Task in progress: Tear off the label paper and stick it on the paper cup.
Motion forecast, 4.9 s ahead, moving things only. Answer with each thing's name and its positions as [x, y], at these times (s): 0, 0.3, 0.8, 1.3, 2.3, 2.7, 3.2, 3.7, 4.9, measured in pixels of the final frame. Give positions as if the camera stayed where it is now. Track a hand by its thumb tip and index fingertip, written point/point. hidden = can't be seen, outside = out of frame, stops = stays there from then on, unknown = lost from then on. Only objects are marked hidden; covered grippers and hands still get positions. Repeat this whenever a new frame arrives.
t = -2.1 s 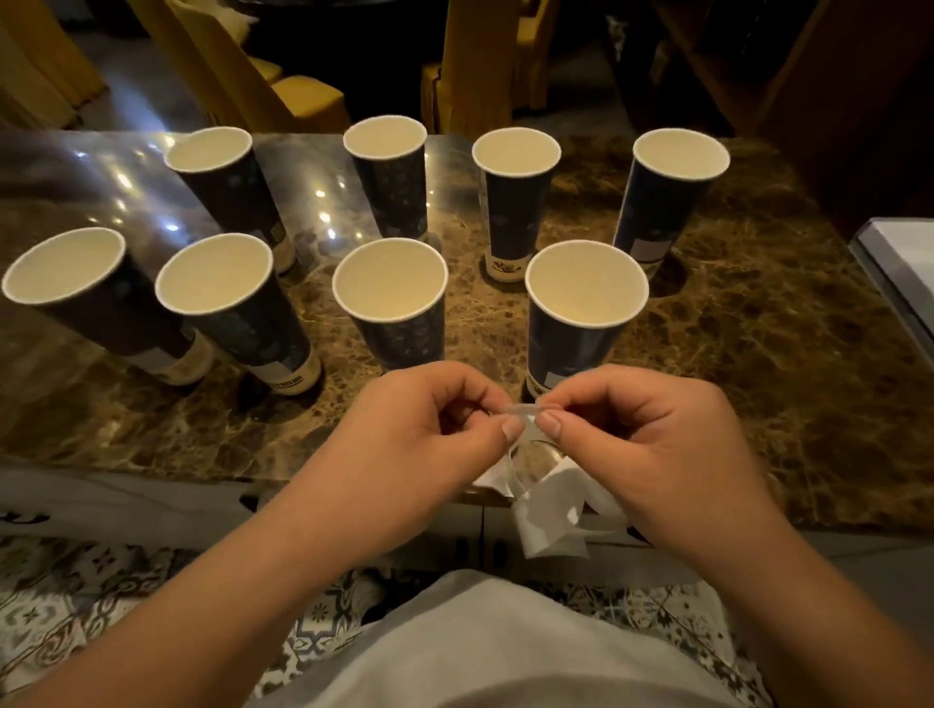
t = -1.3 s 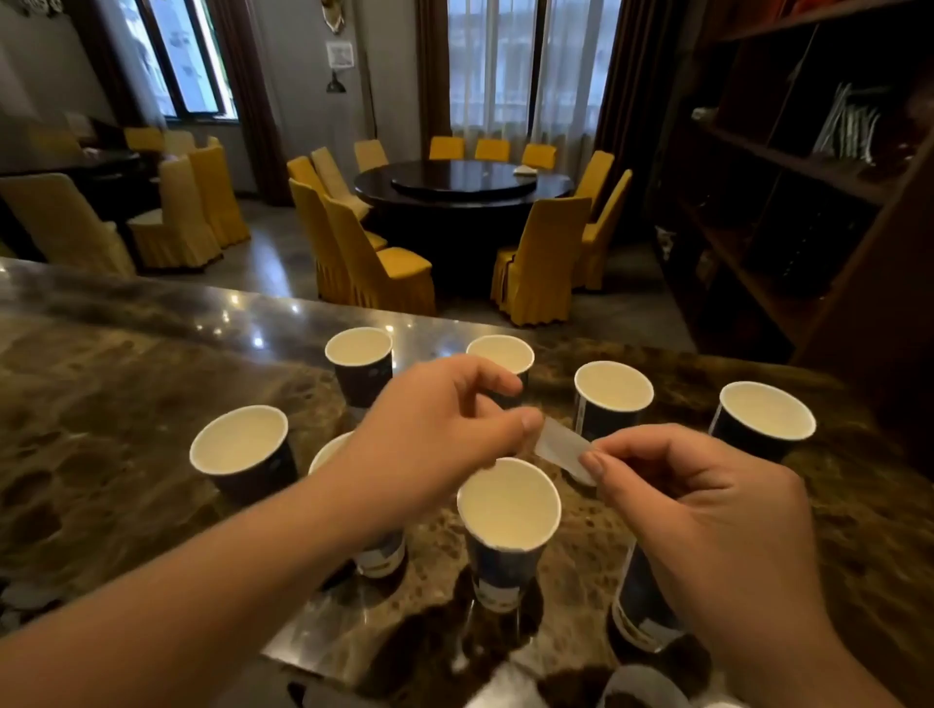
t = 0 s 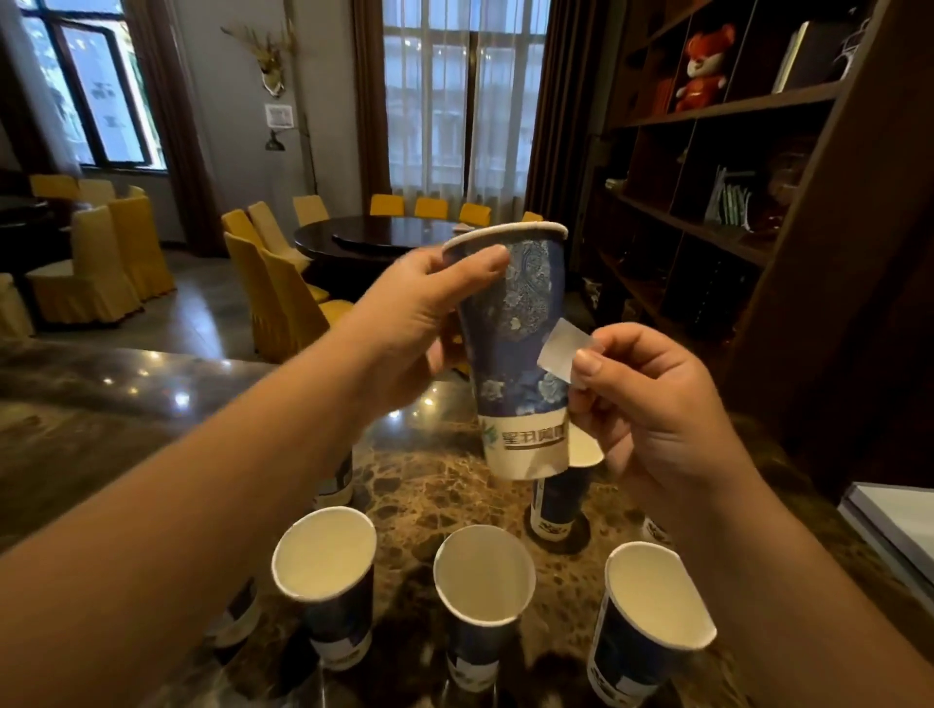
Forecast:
blue paper cup: [514, 350] [519, 398] [570, 429] [610, 435] [462, 422] [436, 455] [439, 456] [453, 456] [453, 456]
small white label: [565, 352] [561, 391] [595, 446] [607, 455] [463, 460] [437, 484] stops
left hand: [511, 262]/[510, 272] [525, 351]/[541, 359] [596, 455]/[579, 411] [647, 489]/[601, 415] [460, 404]/[451, 369] [442, 445]/[432, 407] [451, 436]/[437, 396] [538, 466]/[532, 391] outside
right hand: [563, 362]/[577, 362] [562, 404]/[569, 399] [596, 444]/[617, 450] [665, 450]/[632, 395] [461, 422]/[469, 359] [447, 458]/[449, 410] [463, 466]/[453, 404] [559, 486]/[553, 406] outside

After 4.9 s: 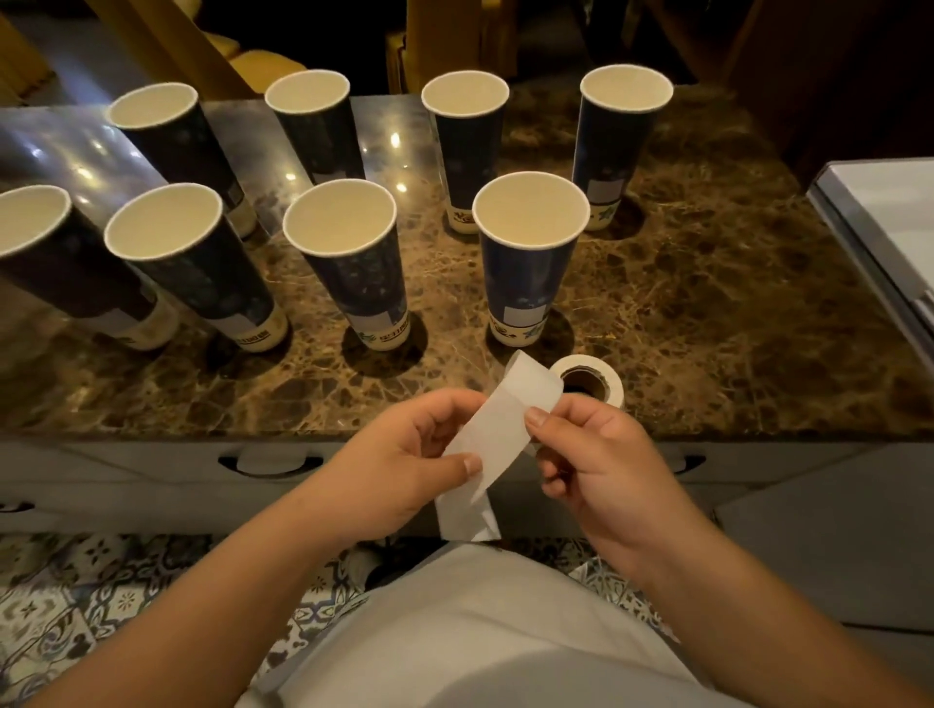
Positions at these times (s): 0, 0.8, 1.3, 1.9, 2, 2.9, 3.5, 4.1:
blue paper cup: [467, 146] [467, 146] [467, 146] [467, 146] [467, 146] [467, 146] [473, 150] outside
small white label: hidden [492, 421] [504, 410] [534, 363] [515, 381] [503, 333] [570, 317] outside
roll of white label paper: [584, 388] [576, 370] [572, 360] [561, 387] [575, 367] [578, 388] stops
left hand: [483, 459]/[508, 412] [493, 421]/[501, 432] [480, 410]/[496, 418] [477, 350]/[489, 382] [496, 351]/[507, 393] [463, 265]/[479, 235] [478, 157]/[477, 68] outside
right hand: [524, 416]/[507, 418] [491, 415]/[484, 403] [512, 388]/[506, 404] [551, 348]/[543, 342] [533, 374]/[531, 356] [529, 286]/[512, 262] [600, 287]/[600, 232] outside

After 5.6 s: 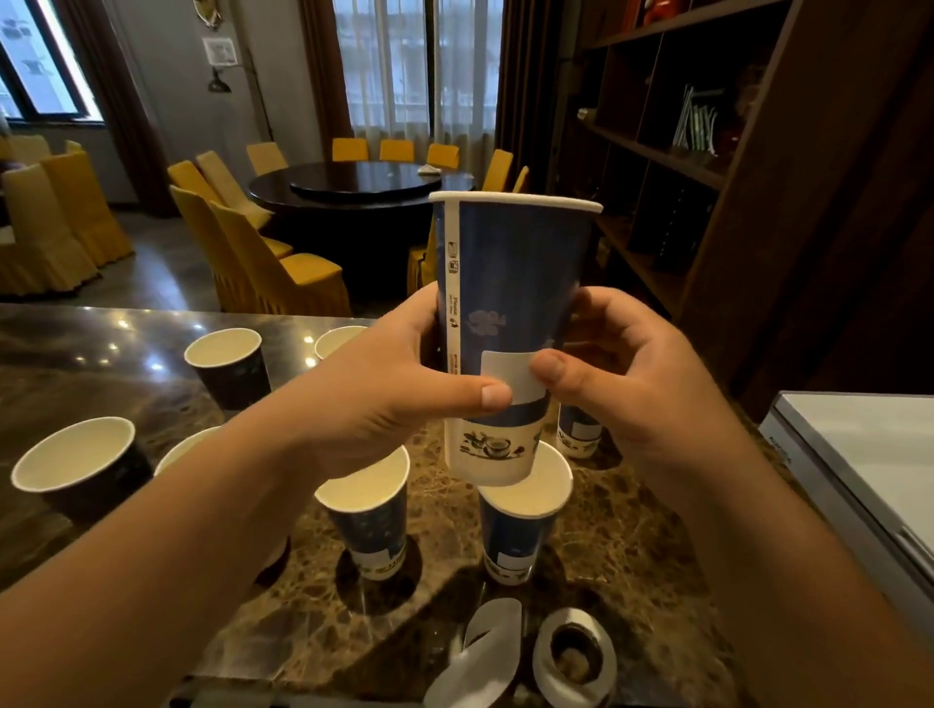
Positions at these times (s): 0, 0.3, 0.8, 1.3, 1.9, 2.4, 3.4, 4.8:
blue paper cup: [506, 336] [495, 278] [479, 349] [473, 389] [478, 406] stops
small white label: [512, 377] [498, 334] [479, 383] [473, 414] stops
roll of white label paper: [574, 658] [574, 658] [574, 658] [574, 658] [574, 658] [574, 637] [550, 639] [572, 633]
left hand: [507, 414]/[506, 297] [507, 309]/[498, 234] [479, 341]/[460, 294] [476, 373]/[457, 342] [475, 546]/[492, 526] [485, 638]/[496, 608] [476, 679]/[488, 676] [507, 694]/[530, 701]
right hand: [538, 362]/[542, 304] [512, 320]/[521, 252] [482, 322]/[504, 290] [473, 367]/[498, 346] [610, 455]/[602, 466] [514, 671]/[509, 648] [505, 671]/[519, 647] [507, 683]/[510, 689]

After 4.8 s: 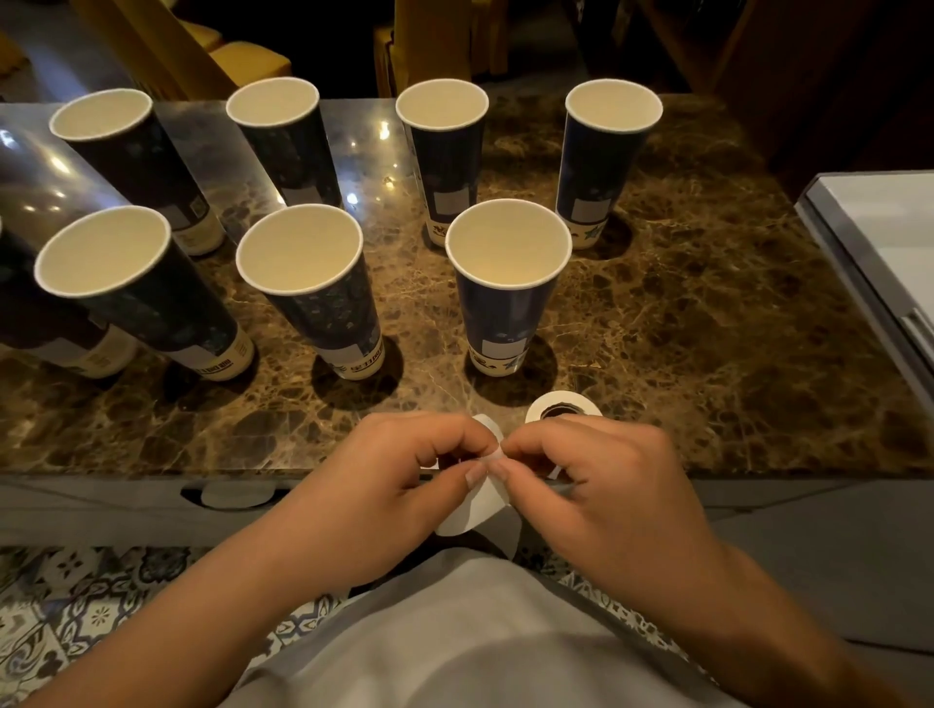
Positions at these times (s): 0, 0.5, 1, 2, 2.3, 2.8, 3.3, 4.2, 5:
blue paper cup: [601, 158] [601, 158] [601, 158] [601, 158] [601, 158] [623, 151] outside outside outside
small white label: [493, 455] [597, 372] [529, 404] [610, 250] [677, 144] [667, 165] outside outside outside
roll of white label paper: [562, 415] [560, 435] stops
left hand: [488, 465]/[514, 469] [418, 408]/[418, 392] [470, 428]/[471, 387] [538, 206]/[575, 182] [644, 73]/[644, 13] [646, 141]/[658, 51] outside outside outside
right hand: [488, 455]/[492, 460] [627, 371]/[608, 366] [550, 427]/[540, 403] [638, 243]/[644, 216] [686, 158]/[702, 124] [680, 173]/[678, 151] outside outside outside

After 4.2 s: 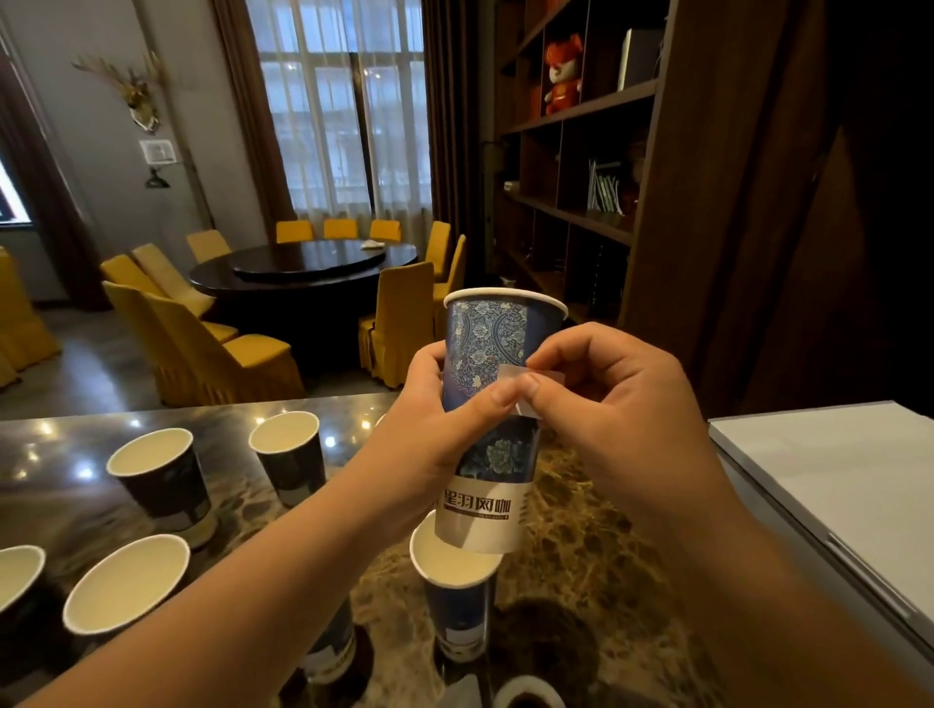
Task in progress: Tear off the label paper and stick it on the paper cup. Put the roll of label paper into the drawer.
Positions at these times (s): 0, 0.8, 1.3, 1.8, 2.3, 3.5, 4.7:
blue paper cup: [493, 419] [524, 373] [510, 440] [504, 463] stops
small white label: [527, 390] [520, 395] [505, 456] [501, 479] stops
roll of white label paper: [528, 695] [528, 695] [528, 695] [528, 695] [528, 695] outside outside
left hand: [524, 389]/[489, 345] [524, 381]/[510, 312] [501, 439]/[494, 386] [499, 456]/[491, 417] [507, 396]/[495, 337] outside/[380, 694] outside
right hand: [513, 374]/[523, 366] [530, 383]/[551, 302] [511, 451]/[524, 394] [509, 476]/[520, 424] [526, 489]/[542, 435] outside outside/[511, 706]

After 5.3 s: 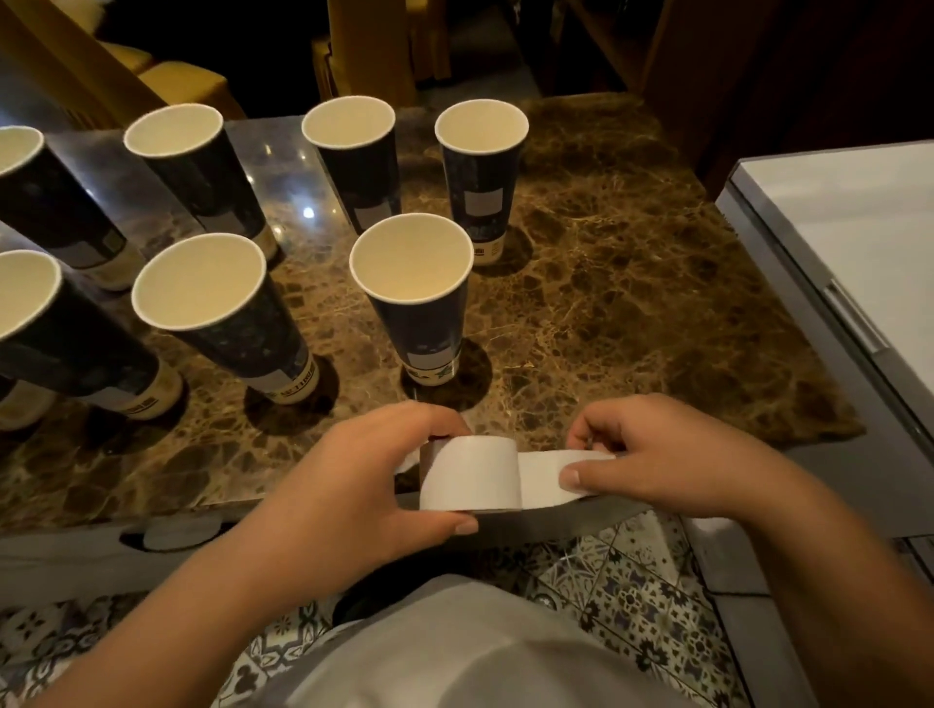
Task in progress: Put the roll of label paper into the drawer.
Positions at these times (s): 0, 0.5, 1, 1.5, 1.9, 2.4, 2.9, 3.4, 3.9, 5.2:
roll of white label paper: [471, 473] [456, 469] [422, 516] [483, 520] [520, 537] [511, 565] [512, 564] [581, 560] [579, 586] hidden
white drawer with black handle: [598, 509] [598, 509] [598, 509] [598, 509] [598, 509] [577, 497] [647, 603] [634, 633] [638, 635] [587, 494]
left hand: [479, 531]/[483, 438] [483, 536]/[476, 430] [409, 564]/[470, 481] [466, 585]/[496, 462] [536, 552]/[516, 445] [526, 572]/[516, 485] [511, 560]/[526, 484] [587, 577]/[588, 489] [582, 646]/[562, 532] [456, 493]/[450, 451]
right hand: [557, 475]/[566, 462] [476, 479]/[436, 418] [362, 541]/[372, 418] [413, 602]/[518, 470] [605, 518]/[601, 498] [573, 501]/[585, 507] [603, 657]/[609, 650] [670, 609]/[713, 628] [668, 611]/[710, 629] [646, 492]/[668, 437]

